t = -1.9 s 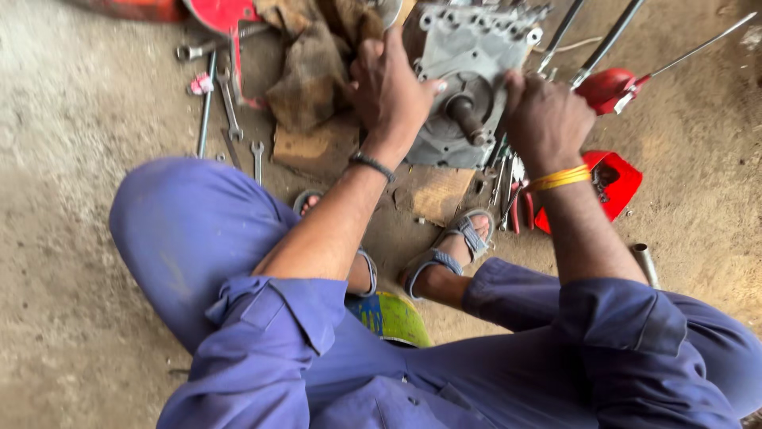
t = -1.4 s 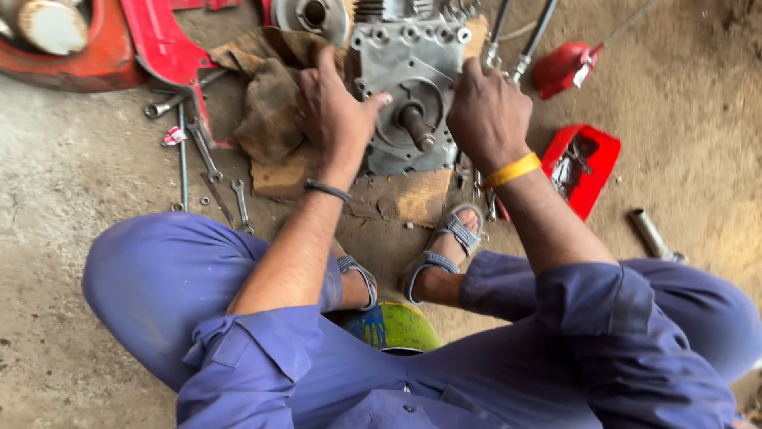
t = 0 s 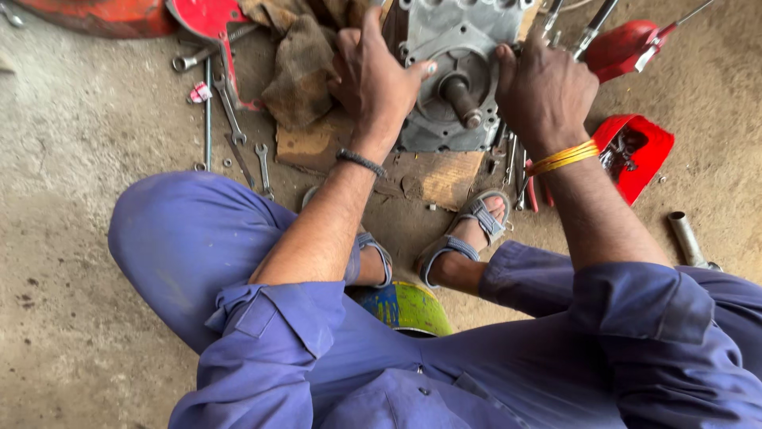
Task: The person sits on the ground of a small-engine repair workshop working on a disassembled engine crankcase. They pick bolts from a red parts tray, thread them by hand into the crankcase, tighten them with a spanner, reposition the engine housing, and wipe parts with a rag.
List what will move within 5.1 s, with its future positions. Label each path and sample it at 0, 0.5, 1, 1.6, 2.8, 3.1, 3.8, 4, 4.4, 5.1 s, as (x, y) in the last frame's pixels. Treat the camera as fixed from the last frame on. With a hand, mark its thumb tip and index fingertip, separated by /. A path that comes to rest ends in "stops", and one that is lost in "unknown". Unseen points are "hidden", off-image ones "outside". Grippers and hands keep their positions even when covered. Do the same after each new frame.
right hand: (505, 54)/(526, 72) (509, 41)/(524, 66) (505, 50)/(528, 69) (509, 42)/(525, 63) (510, 44)/(528, 60) (512, 46)/(527, 69) (512, 41)/(529, 62) (514, 44)/(533, 51) (513, 48)/(531, 57) (518, 39)/(533, 59)

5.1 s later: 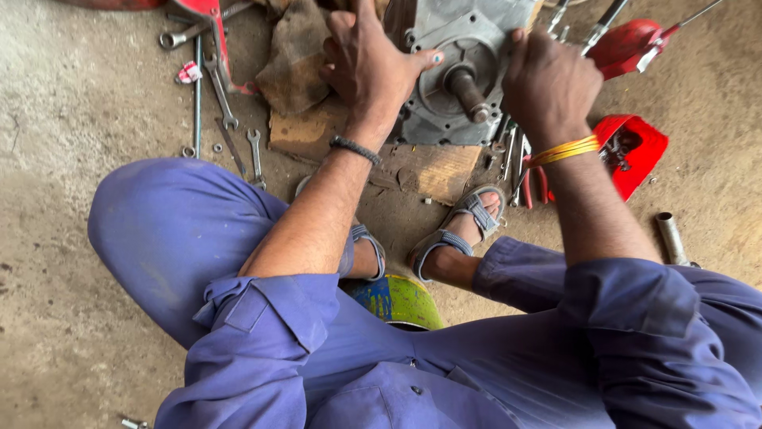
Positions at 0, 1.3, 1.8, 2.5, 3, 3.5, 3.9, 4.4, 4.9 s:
brown rag: (295, 52) (295, 52) (295, 52) (338, 34) outside outside outside (333, 25) (333, 25)
left hand: (433, 54)/outside (435, 49)/outside (424, 86)/(360, 35) (341, 101)/(330, 83) outside (533, 36)/outside outside (371, 17)/(374, 19) (515, 59)/(494, 54)
right hand: (519, 36)/(532, 57) (516, 34)/(532, 59) (466, 95)/(474, 101) (432, 26)/outside (374, 47)/outside outside (451, 3)/outside (516, 30)/(517, 1) outside

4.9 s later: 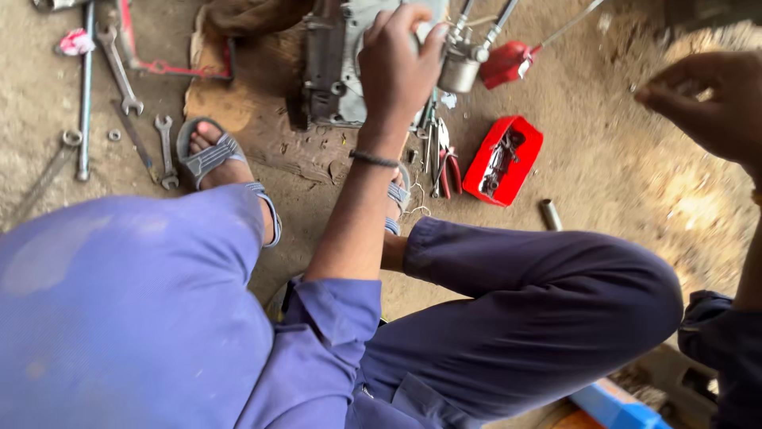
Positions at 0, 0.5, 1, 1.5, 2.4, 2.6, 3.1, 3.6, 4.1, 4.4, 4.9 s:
L-shaped Allen key: hidden hidden hidden (419, 97) outside (724, 17) (567, 4) (493, 39) (488, 44) (493, 50) (491, 53)
socket-head bolt: hidden (445, 32) (445, 32) (445, 32) (445, 32) (445, 32) (445, 32) (453, 32) (453, 34) (457, 36) (461, 38)
left hand: (442, 21)/(424, 17) outside outside unknown
right hand: (648, 88)/(657, 89) (438, 156)/(448, 160) (448, 148)/(454, 161) (461, 104)/(449, 114) outside (678, 37)/(680, 17) (564, 12)/outside (495, 48)/(493, 21) (486, 68)/(484, 40) (506, 9)/outside (489, 56)/(488, 94)

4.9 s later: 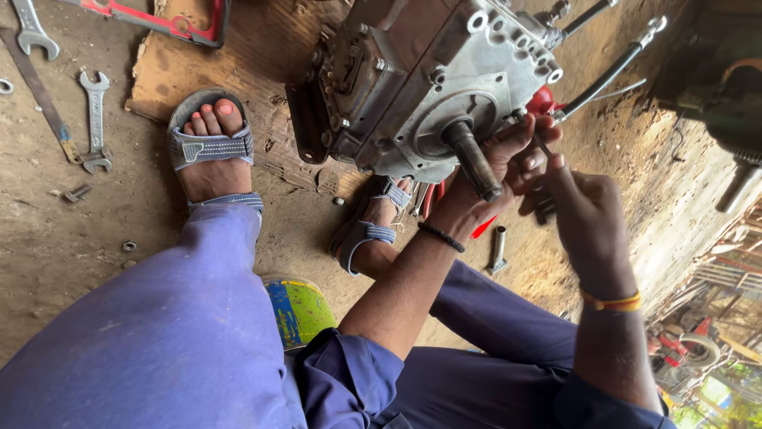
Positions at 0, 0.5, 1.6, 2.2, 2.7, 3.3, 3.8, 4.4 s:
L-shaped Allen key: (543, 148) (546, 141) (547, 148) (522, 141) (516, 138) (515, 140) (519, 143) (524, 147)
left hand: (526, 120)/(546, 125) (530, 121)/(544, 123) (525, 118)/(550, 123) (510, 136)/(530, 136) (501, 132)/(518, 138) (506, 132)/(523, 140) (506, 136)/(517, 136) (509, 128)/(526, 134)
right hand: (545, 161)/(524, 187) (543, 150)/(545, 134) (572, 142)/(555, 166) (521, 167)/(508, 208) (521, 155)/(528, 172) (510, 169)/(511, 207) (512, 156)/(523, 170) (519, 166)/(548, 200)

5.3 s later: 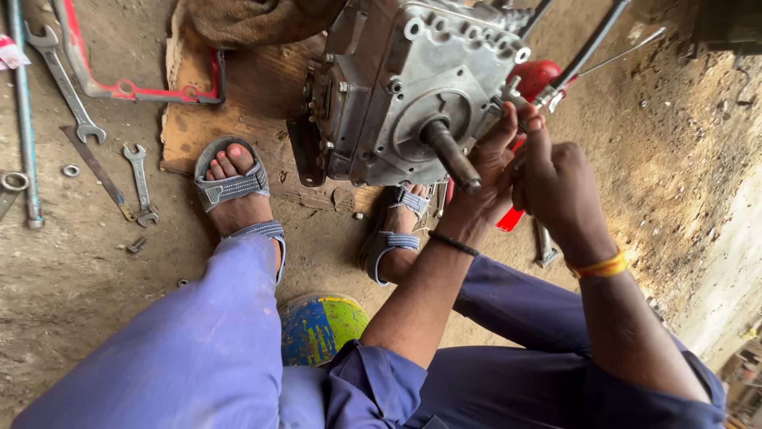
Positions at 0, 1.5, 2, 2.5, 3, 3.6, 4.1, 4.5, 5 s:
L-shaped Allen key: (514, 124) (328, 121) (366, 102) (346, 128) (354, 127) (334, 117) (371, 125) (369, 119) (377, 124)
socket-head bolt: (394, 86) (394, 86) (394, 86) (383, 89) (384, 93) (363, 86) (398, 94) (392, 92) (401, 94)
left hand: (504, 110)/(527, 113) (328, 167)/(328, 133) (381, 135)/(358, 137) (337, 145)/(327, 165) (385, 158)/(382, 132) (380, 131)/(410, 85) (389, 140)/(408, 88) (397, 143)/(397, 90) (408, 176)/(432, 147)
right hand: (531, 121)/(512, 186) (316, 112)/(282, 110) (353, 101)/(328, 108) (362, 118)/(329, 126) (347, 108)/(329, 95) (357, 106)/(341, 86) (362, 103)/(350, 85) (359, 101)/(347, 83) (368, 119)/(351, 89)

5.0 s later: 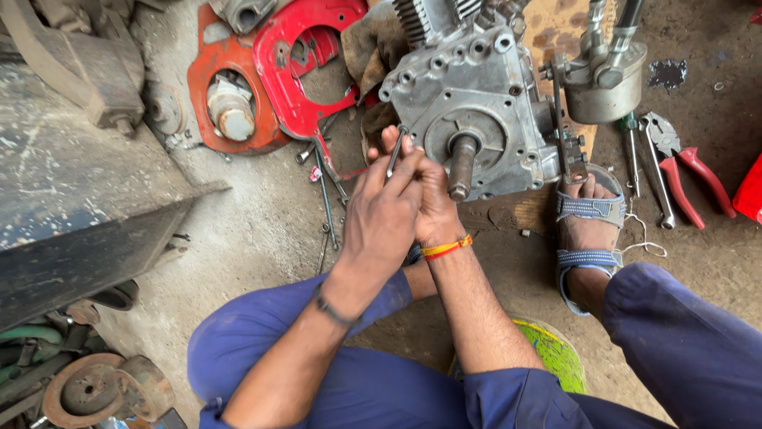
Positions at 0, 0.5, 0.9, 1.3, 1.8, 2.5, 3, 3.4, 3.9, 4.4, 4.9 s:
left hand: (413, 191)/(417, 162) (362, 156)/(365, 146) (396, 169)/(385, 152) (401, 189)/(382, 153) (391, 174)/(388, 210) (400, 181)/(402, 145) (377, 171)/(382, 138) (403, 172)/(401, 151) (398, 176)/(399, 161) (371, 164)/(405, 192) (403, 165)/(391, 144)
right hand: (411, 151)/(397, 135) (405, 142)/(390, 131) (405, 139)/(391, 129) (403, 144)/(389, 134) (403, 143)/(390, 132) (403, 147)/(386, 133) stops

